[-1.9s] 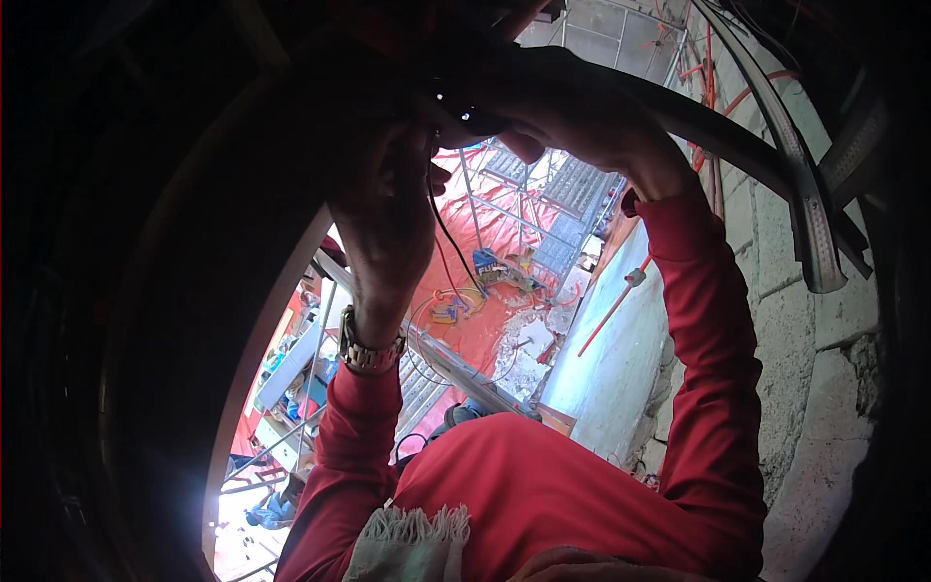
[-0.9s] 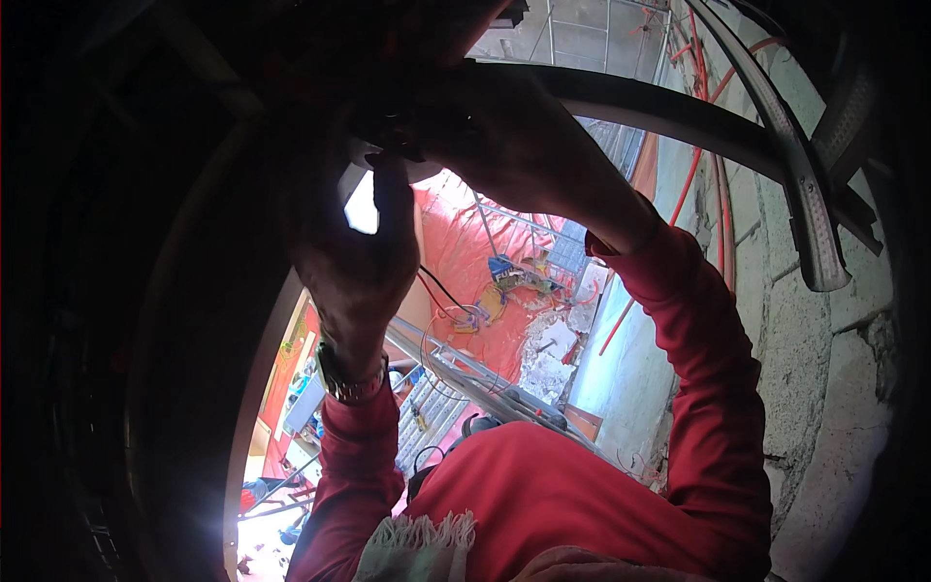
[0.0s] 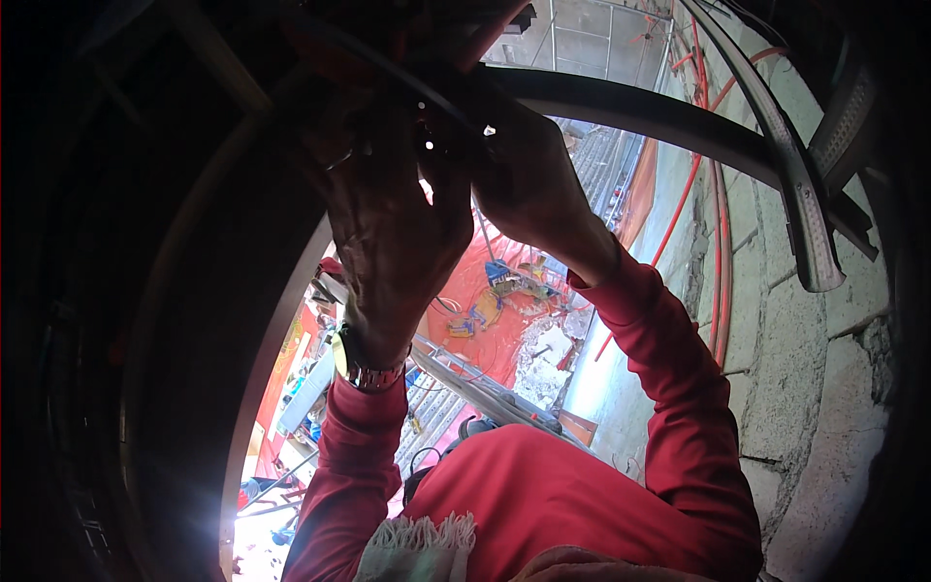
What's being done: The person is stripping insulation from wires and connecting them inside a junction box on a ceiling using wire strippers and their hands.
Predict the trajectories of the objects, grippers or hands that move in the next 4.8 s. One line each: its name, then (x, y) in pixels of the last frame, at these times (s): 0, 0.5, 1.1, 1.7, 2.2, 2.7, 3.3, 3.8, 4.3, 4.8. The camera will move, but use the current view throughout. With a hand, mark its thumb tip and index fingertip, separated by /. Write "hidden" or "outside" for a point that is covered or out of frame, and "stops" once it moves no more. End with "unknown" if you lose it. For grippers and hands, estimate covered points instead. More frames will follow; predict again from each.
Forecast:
black electrical wires: (407, 80) (402, 178) (382, 182) (383, 177) (395, 189) (414, 269) (399, 263) hidden hidden hidden
left hand: (436, 151)/(425, 109) (434, 155)/(429, 113) (422, 154)/(396, 127) (424, 139)/(393, 121) (435, 143)/(416, 129) (412, 141)/(389, 117) (407, 85)/(370, 46) (469, 108)/(436, 58) (469, 139)/(439, 87) (455, 115)/(439, 85)
right hand: (449, 135)/(433, 82) (436, 120)/(416, 76) (410, 126)/(370, 93) (412, 92)/(391, 70) (411, 85)/(391, 36) (439, 19)/(422, 19) (433, 19)/(421, 26) (285, 159)/(261, 93) (254, 247)/(215, 225) (484, 57)/(449, 37)

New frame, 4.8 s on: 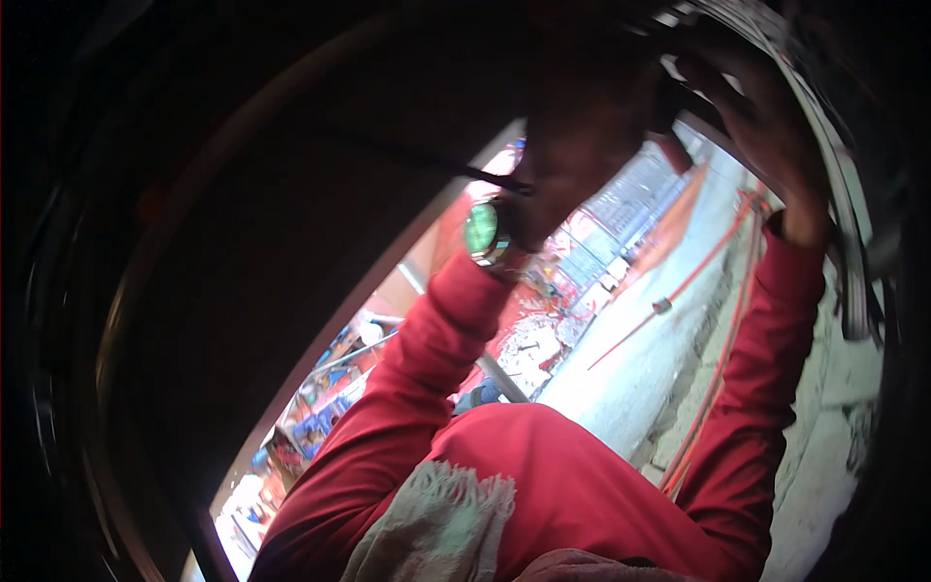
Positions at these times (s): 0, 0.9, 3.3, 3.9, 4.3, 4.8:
black electrical wires: hidden hidden hidden (746, 141) (731, 159) (658, 93)
left hand: (653, 100)/(655, 70) (643, 54)/(627, 15) (646, 78)/(661, 59) (634, 66)/(629, 36) (602, 98)/(573, 38) (615, 145)/(597, 81)
right hand: (690, 69)/(668, 37) (670, 41)/(656, 14) outside outside (734, 29)/(696, 30) (648, 165)/(631, 128)

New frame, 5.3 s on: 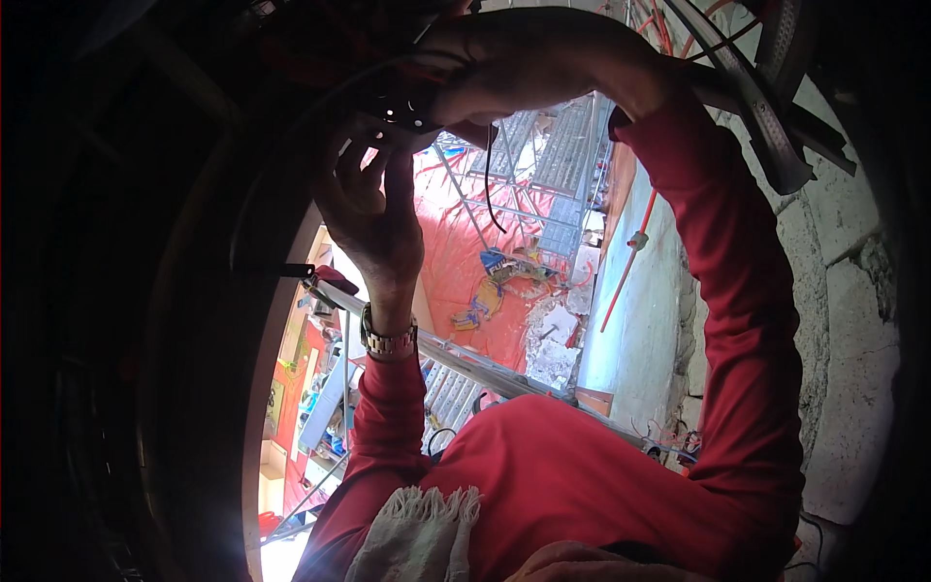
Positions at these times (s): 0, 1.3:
right hand: (440, 114)/(434, 91) (542, 197)/(558, 160)

